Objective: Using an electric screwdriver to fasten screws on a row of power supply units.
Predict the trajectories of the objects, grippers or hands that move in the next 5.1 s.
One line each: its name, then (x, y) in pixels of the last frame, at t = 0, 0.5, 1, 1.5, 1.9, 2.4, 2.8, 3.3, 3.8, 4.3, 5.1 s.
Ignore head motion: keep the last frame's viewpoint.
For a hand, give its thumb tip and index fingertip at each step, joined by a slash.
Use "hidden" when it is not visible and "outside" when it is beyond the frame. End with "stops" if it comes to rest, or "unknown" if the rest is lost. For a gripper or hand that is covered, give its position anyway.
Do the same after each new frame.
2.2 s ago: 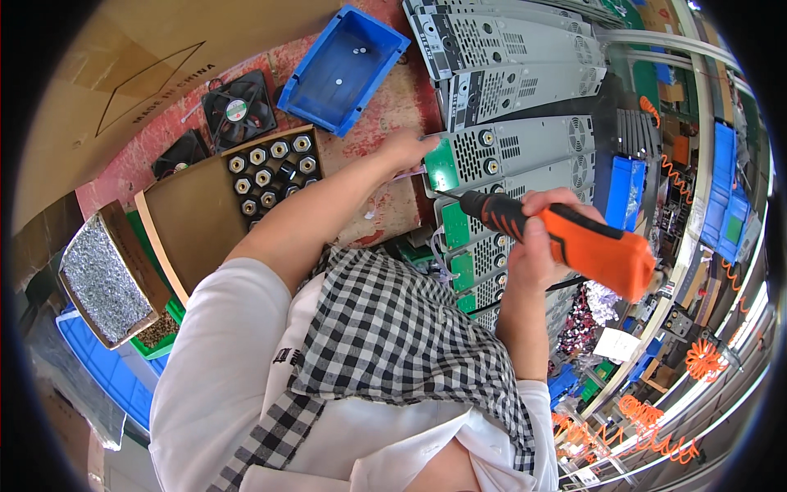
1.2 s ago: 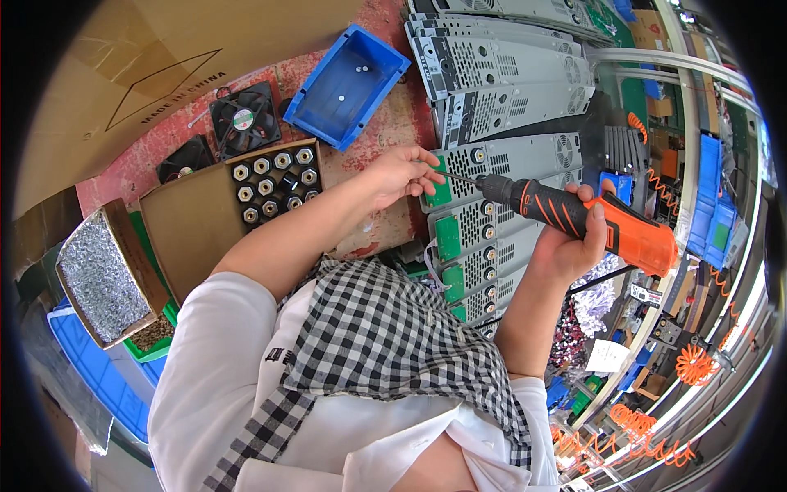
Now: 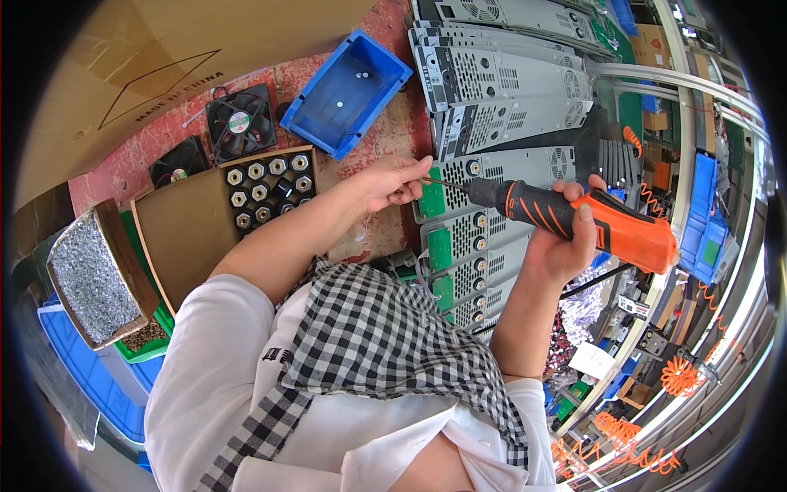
orange and black electric screwdriver: (572, 218) (565, 206) (565, 178) (596, 221) (576, 254) (556, 271) (551, 275) (559, 288) (557, 309) (542, 340) (524, 368)
left hand: (427, 155)/(420, 181) (424, 172)/(406, 184) (423, 170)/(404, 178) (421, 176)/(407, 181) (420, 224)/(406, 234) (426, 220)/(417, 239) (425, 220)/(415, 239) (424, 225)/(410, 235) (440, 223)/(439, 221) (460, 217)/(456, 216) (386, 247)/(390, 253)
right hand: (585, 208)/(595, 179) (560, 187)/(582, 176) (545, 156)/(570, 147) (629, 245)/(623, 217) (624, 283)/(612, 241) (569, 262)/(585, 252) (548, 268)/(571, 254) (576, 287)/(593, 270) (573, 308)/(587, 295) (561, 345)/(573, 332) (553, 405)/(564, 366)

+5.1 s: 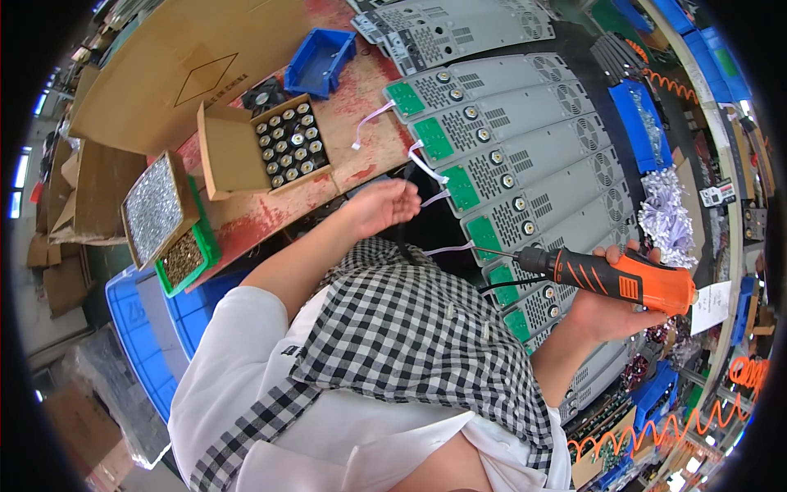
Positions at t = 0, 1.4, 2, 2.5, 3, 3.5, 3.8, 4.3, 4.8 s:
orange and black electric screwdriver: (606, 276) (573, 255) (570, 240) (568, 231) (573, 189) (568, 145) (559, 132) (558, 108) (534, 88)
left hand: (403, 185)/(411, 193) (370, 154)/(370, 148) (367, 153)/(370, 152) (368, 153)/(366, 146) (421, 162)/(425, 169) (427, 135)/(429, 153) (430, 132)/(432, 152) (430, 124)/(434, 147) (425, 123)/(430, 148)
right hand: (667, 320)/(657, 250) (630, 300)/(618, 224) (631, 281)/(611, 209) (629, 261)/(610, 199) (615, 184)/(622, 158) (614, 139)/(622, 117) (598, 122)/(611, 99) (599, 93)/(612, 74) (559, 73)/(579, 50)

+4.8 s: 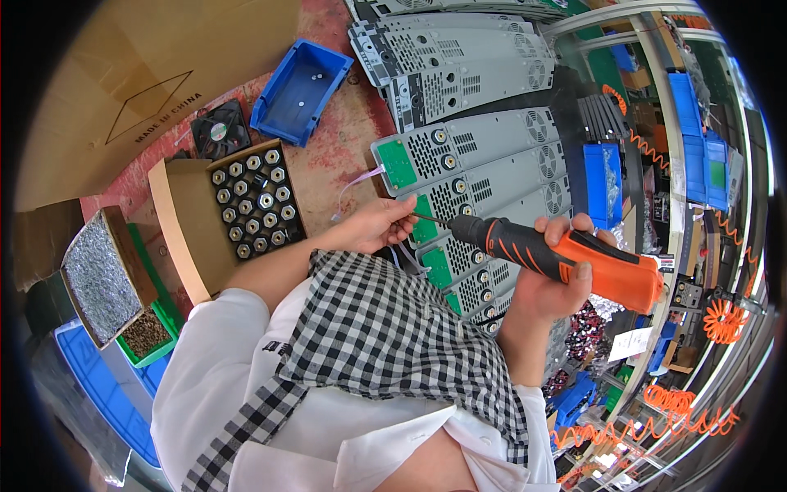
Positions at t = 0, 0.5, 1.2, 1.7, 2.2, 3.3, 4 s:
orange and black electric screwdriver: (557, 256) (552, 223) (542, 205) (531, 200) (571, 253) (554, 360) outside
left hand: (411, 193)/(411, 220) (411, 206)/(407, 224) (410, 208)/(406, 228) (408, 207)/(405, 225) (379, 195)/(379, 206) (368, 198)/(364, 201) (459, 328)/(453, 327)
right hand: (586, 263)/(607, 229) (567, 213)/(584, 194) (534, 194)/(552, 171) (516, 193)/(537, 169) (592, 264)/(616, 227) (570, 373)/(585, 359) outside

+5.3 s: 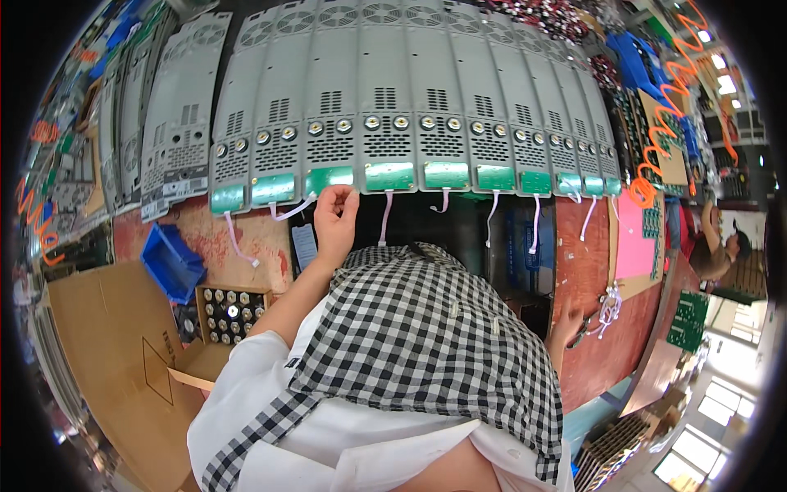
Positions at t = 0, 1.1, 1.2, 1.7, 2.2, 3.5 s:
grey metal panel with green circuit board: (386, 89) (386, 89) (386, 89) (386, 89) (374, 96) (308, 28)
grey metal panel with green circuit board: (437, 91) (437, 91) (437, 91) (437, 91) (426, 97) (342, 52)
grey metal panel with green circuit board: (483, 98) (474, 105) (473, 105) (469, 106) (476, 103) (417, 46)
grey metal panel with green circuit board: (523, 107) (518, 113) (517, 113) (513, 113) (518, 112) (475, 61)
left hand: (354, 196)/(351, 194) (395, 202)/(408, 222) (398, 199)/(411, 218) (399, 190)/(413, 205) (395, 189)/(422, 195) (216, 52)/(196, 94)
right hand: (563, 301)/(575, 302) (512, 230)/(514, 238) (523, 231)/(526, 233) (534, 216)/(534, 218) (539, 221)/(543, 225) (406, 109)/(426, 133)

